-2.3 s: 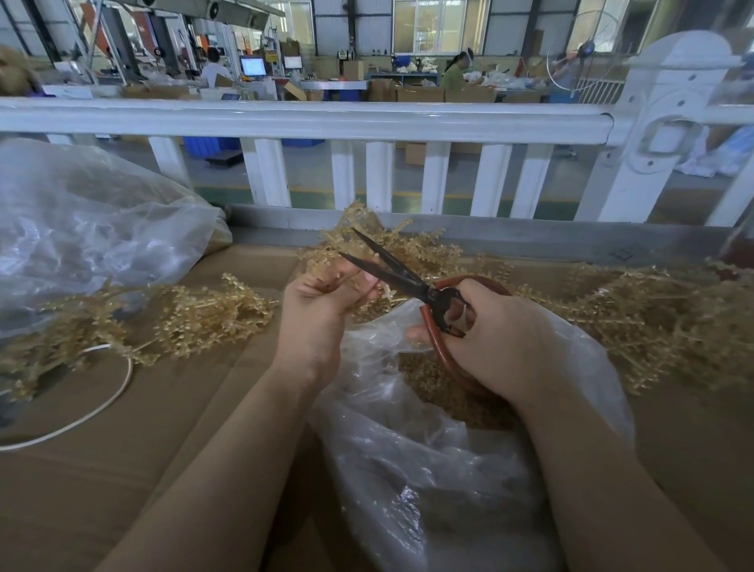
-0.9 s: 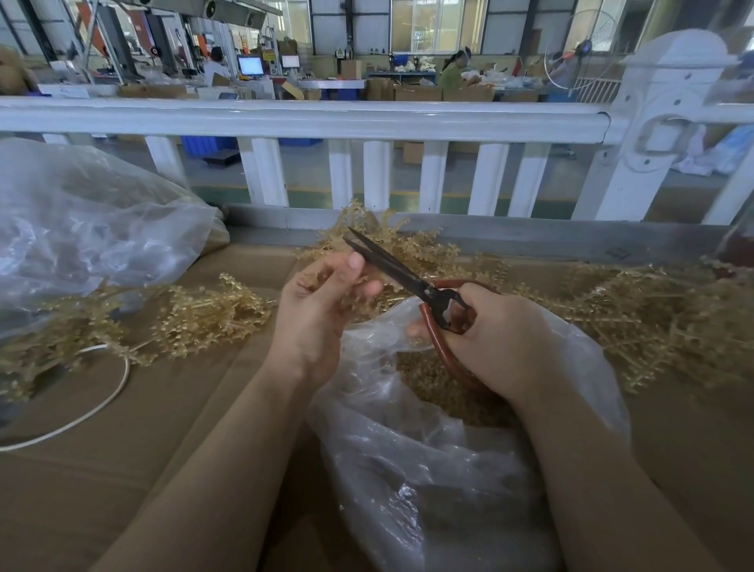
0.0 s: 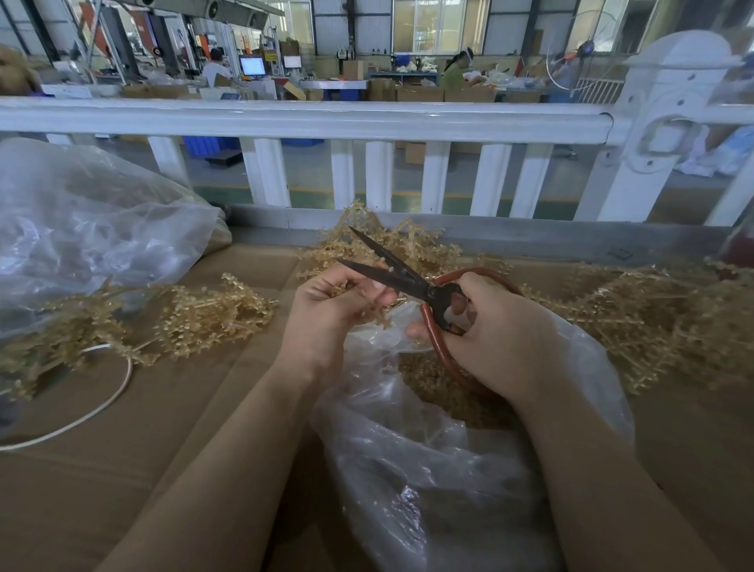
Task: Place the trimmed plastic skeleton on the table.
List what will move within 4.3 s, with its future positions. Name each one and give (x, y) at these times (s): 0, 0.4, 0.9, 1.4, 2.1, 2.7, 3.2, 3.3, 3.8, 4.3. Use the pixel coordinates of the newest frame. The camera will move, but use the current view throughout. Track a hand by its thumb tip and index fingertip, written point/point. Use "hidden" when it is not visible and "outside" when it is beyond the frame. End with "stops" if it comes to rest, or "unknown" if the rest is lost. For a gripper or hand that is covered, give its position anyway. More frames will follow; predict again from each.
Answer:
red-handled scissors: (434, 295) (434, 297) (434, 297) (437, 296) (433, 296) (432, 299) (430, 299) (430, 299) (448, 281) (456, 270)
gold plastic branch skeleton: (382, 295) (383, 294) (384, 292) (385, 293) (386, 289) (389, 286) (394, 285) (393, 285) (407, 304) (419, 306)
left hand: (381, 290)/(381, 289) (382, 287)/(388, 283) (380, 287)/(387, 287) (384, 279)/(387, 274) (384, 283)/(384, 288) (382, 283)/(381, 288) (380, 286)/(385, 289) (381, 286)/(385, 287) (397, 293)/(402, 288) (409, 297)/(415, 286)
right hand: (407, 322)/(447, 308) (409, 323)/(441, 310) (411, 326)/(435, 307) (417, 321)/(437, 303) (407, 329)/(438, 311) (406, 330)/(443, 323) (408, 327)/(435, 318) (409, 326)/(438, 321) (420, 307)/(437, 314) (418, 304)/(425, 303)

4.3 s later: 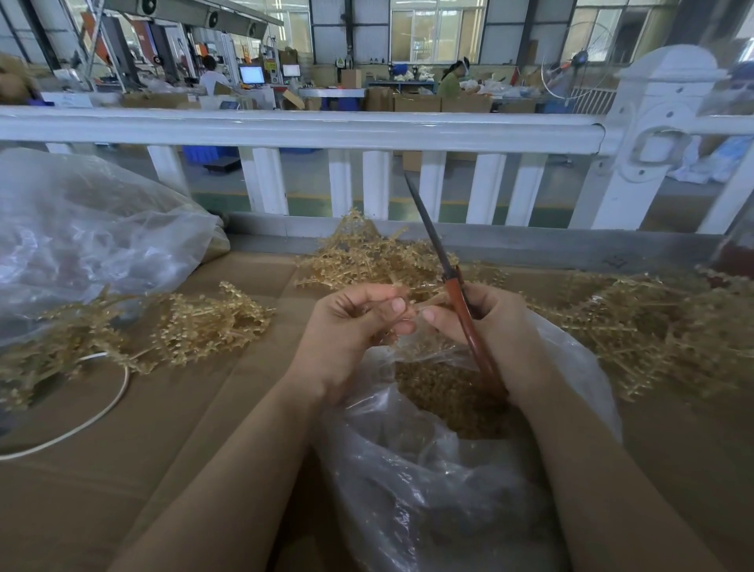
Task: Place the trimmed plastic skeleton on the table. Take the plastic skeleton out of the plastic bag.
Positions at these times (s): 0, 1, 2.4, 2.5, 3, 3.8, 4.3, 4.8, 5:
red-handled scissors: (451, 278) (488, 257) (430, 305) (429, 306) (427, 305) (429, 304) (434, 296) (447, 280) (444, 281)
gold plastic branch skeleton: (415, 314) (420, 288) (392, 286) (392, 287) (390, 281) (391, 283) (400, 286) (422, 299) (423, 298)
left hand: (405, 305)/(411, 294) (419, 314)/(428, 317) (376, 290)/(391, 293) (377, 288)/(392, 293) (379, 286)/(389, 289) (377, 288)/(386, 292) (389, 290)/(396, 291) (424, 319)/(431, 308) (428, 319)/(437, 310)
right hand: (414, 312)/(421, 311) (446, 293)/(448, 284) (404, 338)/(431, 312) (407, 340)/(430, 313) (403, 340)/(432, 325) (411, 336)/(429, 315) (413, 327)/(432, 320) (423, 311)/(427, 313) (423, 312)/(426, 316)

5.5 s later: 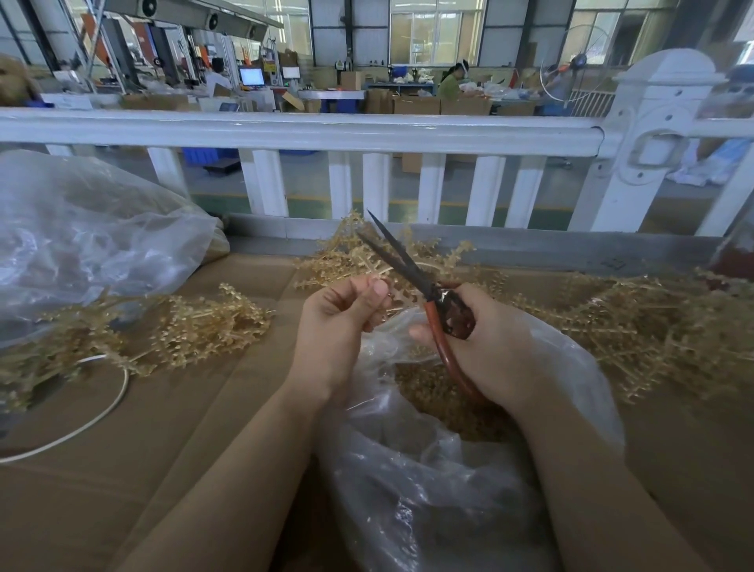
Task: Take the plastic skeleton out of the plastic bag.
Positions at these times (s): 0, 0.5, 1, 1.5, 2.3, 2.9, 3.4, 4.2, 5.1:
red-handled scissors: (435, 295) (428, 305) (428, 305) (431, 303) (426, 313) (441, 294) (459, 279) (451, 286) (429, 308)
gold plastic branch skeleton: (398, 287) (384, 286) (386, 283) (389, 285) (392, 280) (397, 274) (420, 279) (415, 281) (393, 288)
left hand: (386, 285)/(390, 299) (377, 283)/(388, 290) (376, 282)/(383, 291) (380, 282)/(389, 278) (375, 289)/(380, 285) (380, 291)/(384, 289) (415, 306)/(421, 303) (390, 292)/(385, 286) (362, 287)/(371, 286)
right hand: (405, 325)/(430, 312) (400, 340)/(435, 320) (401, 337)/(436, 325) (410, 333)/(440, 322) (404, 335)/(422, 341) (424, 327)/(425, 323) (424, 307)/(429, 312) (423, 316)/(427, 316) (398, 339)/(434, 313)

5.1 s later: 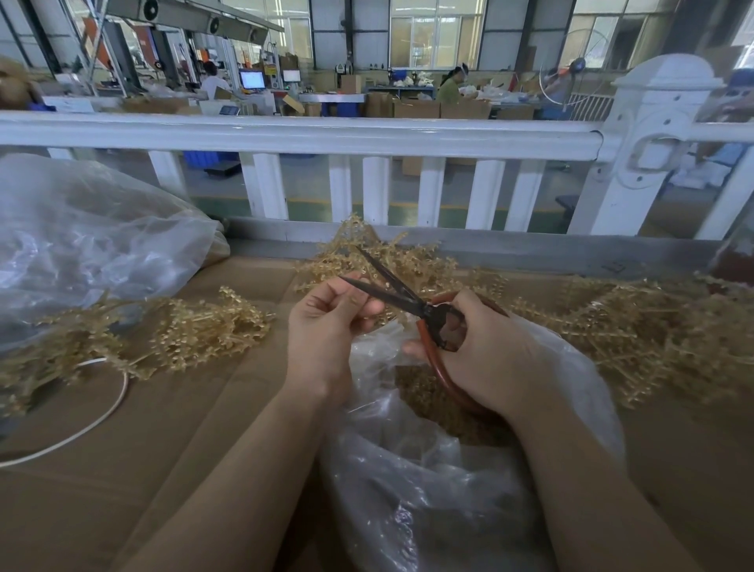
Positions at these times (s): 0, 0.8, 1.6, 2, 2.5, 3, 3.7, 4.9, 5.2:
red-handled scissors: (429, 311) (426, 313) (426, 315) (426, 316) (427, 315) (429, 315) (444, 298) (460, 287) (450, 296)
gold plastic branch skeleton: (392, 291) (392, 289) (394, 291) (393, 293) (394, 294) (404, 303) (395, 305) (211, 310) (206, 320)
left hand: (362, 291)/(370, 290) (364, 288)/(370, 289) (368, 296)/(375, 295) (367, 297)/(374, 301) (366, 297)/(373, 299) (378, 299)/(391, 307) (356, 284)/(360, 290) (172, 282)/(179, 287) (164, 310)/(133, 306)
right hand: (397, 342)/(433, 316) (402, 347)/(436, 335) (402, 349)/(436, 336) (400, 351)/(444, 344) (403, 352)/(444, 343) (407, 344)/(443, 337) (417, 333)/(441, 326) (440, 307)/(452, 312) (418, 322)/(445, 317)

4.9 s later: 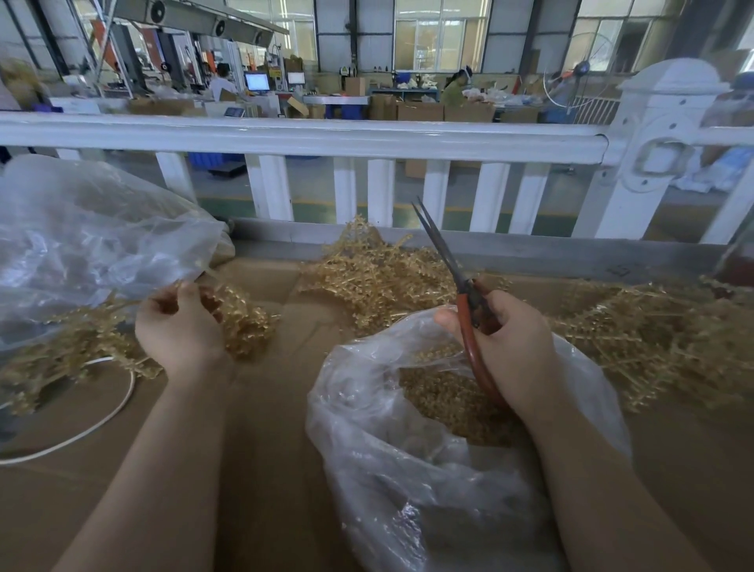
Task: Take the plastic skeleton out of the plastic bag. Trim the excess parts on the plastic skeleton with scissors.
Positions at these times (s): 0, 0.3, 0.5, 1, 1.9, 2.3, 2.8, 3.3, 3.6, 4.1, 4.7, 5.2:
red-handled scissors: (465, 290) (454, 299) (446, 305) (440, 316) (440, 315) (440, 314) (439, 313) (436, 317) (431, 330) (438, 333) (443, 328) (445, 335)
gold plastic branch skeleton: hidden hidden hidden hidden hidden hidden (352, 306) (357, 285) (363, 286) (365, 272) (359, 243) (350, 230)
left hand: (179, 283)/(187, 287) (172, 310)/(141, 306) (240, 278)/(238, 255) (351, 326)/(358, 278) (347, 306)/(335, 270) (355, 310)/(353, 297) (360, 320)/(336, 313) (336, 269)/(337, 281) (358, 266)/(348, 281) (339, 250)/(338, 249) (334, 198)/(330, 195) (302, 187)/(307, 190)
right hand: (445, 309)/(456, 314) (423, 324)/(450, 320) (417, 332)/(450, 331) (421, 327)/(451, 332) (416, 330)/(445, 329) (417, 330)/(452, 335) (419, 329)/(452, 332) (422, 329)/(451, 330) (417, 335)/(435, 337) (421, 339)/(439, 345) (436, 327)/(456, 348) (437, 337)/(447, 346)

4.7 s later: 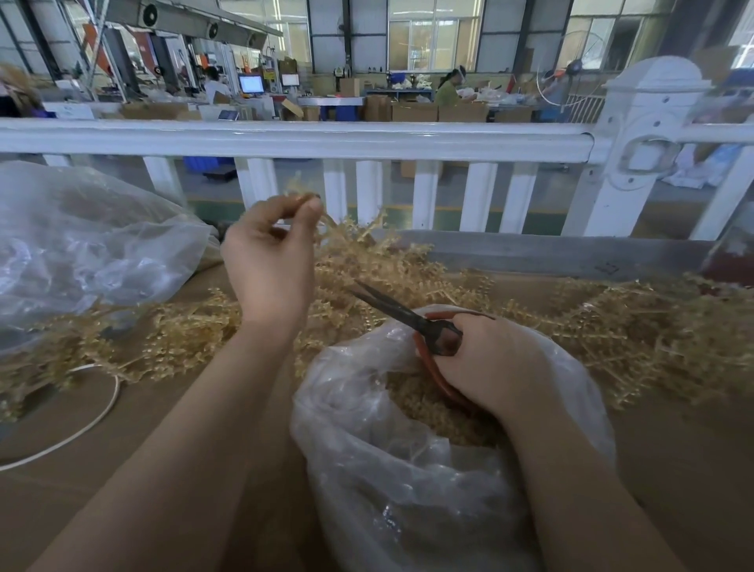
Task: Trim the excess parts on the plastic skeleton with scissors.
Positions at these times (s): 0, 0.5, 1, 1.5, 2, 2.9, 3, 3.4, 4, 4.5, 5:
red-handled scissors: (429, 329) (431, 335) (454, 342) (432, 305) (432, 320) (430, 252) (432, 249) (473, 241) (483, 236) (506, 232) (494, 233)
gold plastic branch skeleton: (342, 245) (333, 232) (323, 275) (327, 264) (312, 236) (377, 285) (379, 285) (393, 289) (410, 281) (420, 267) (424, 273)
left hand: (315, 201)/(312, 198) (283, 190)/(289, 193) (279, 241)/(289, 250) (290, 225)/(300, 237) (260, 198)/(269, 206) (349, 249)/(371, 254) (348, 252)/(368, 254) (341, 250)/(351, 260) (407, 299)/(405, 297) (364, 260)/(371, 259) (418, 283)/(417, 289)
right hand: (422, 327)/(442, 348) (423, 338)/(433, 347) (432, 358)/(482, 363) (421, 315)/(463, 327) (423, 322)/(453, 349) (368, 307)/(404, 301) (372, 309)/(410, 300) (414, 291)/(445, 286) (421, 278)/(451, 282) (441, 275)/(471, 276) (432, 276)/(458, 278)

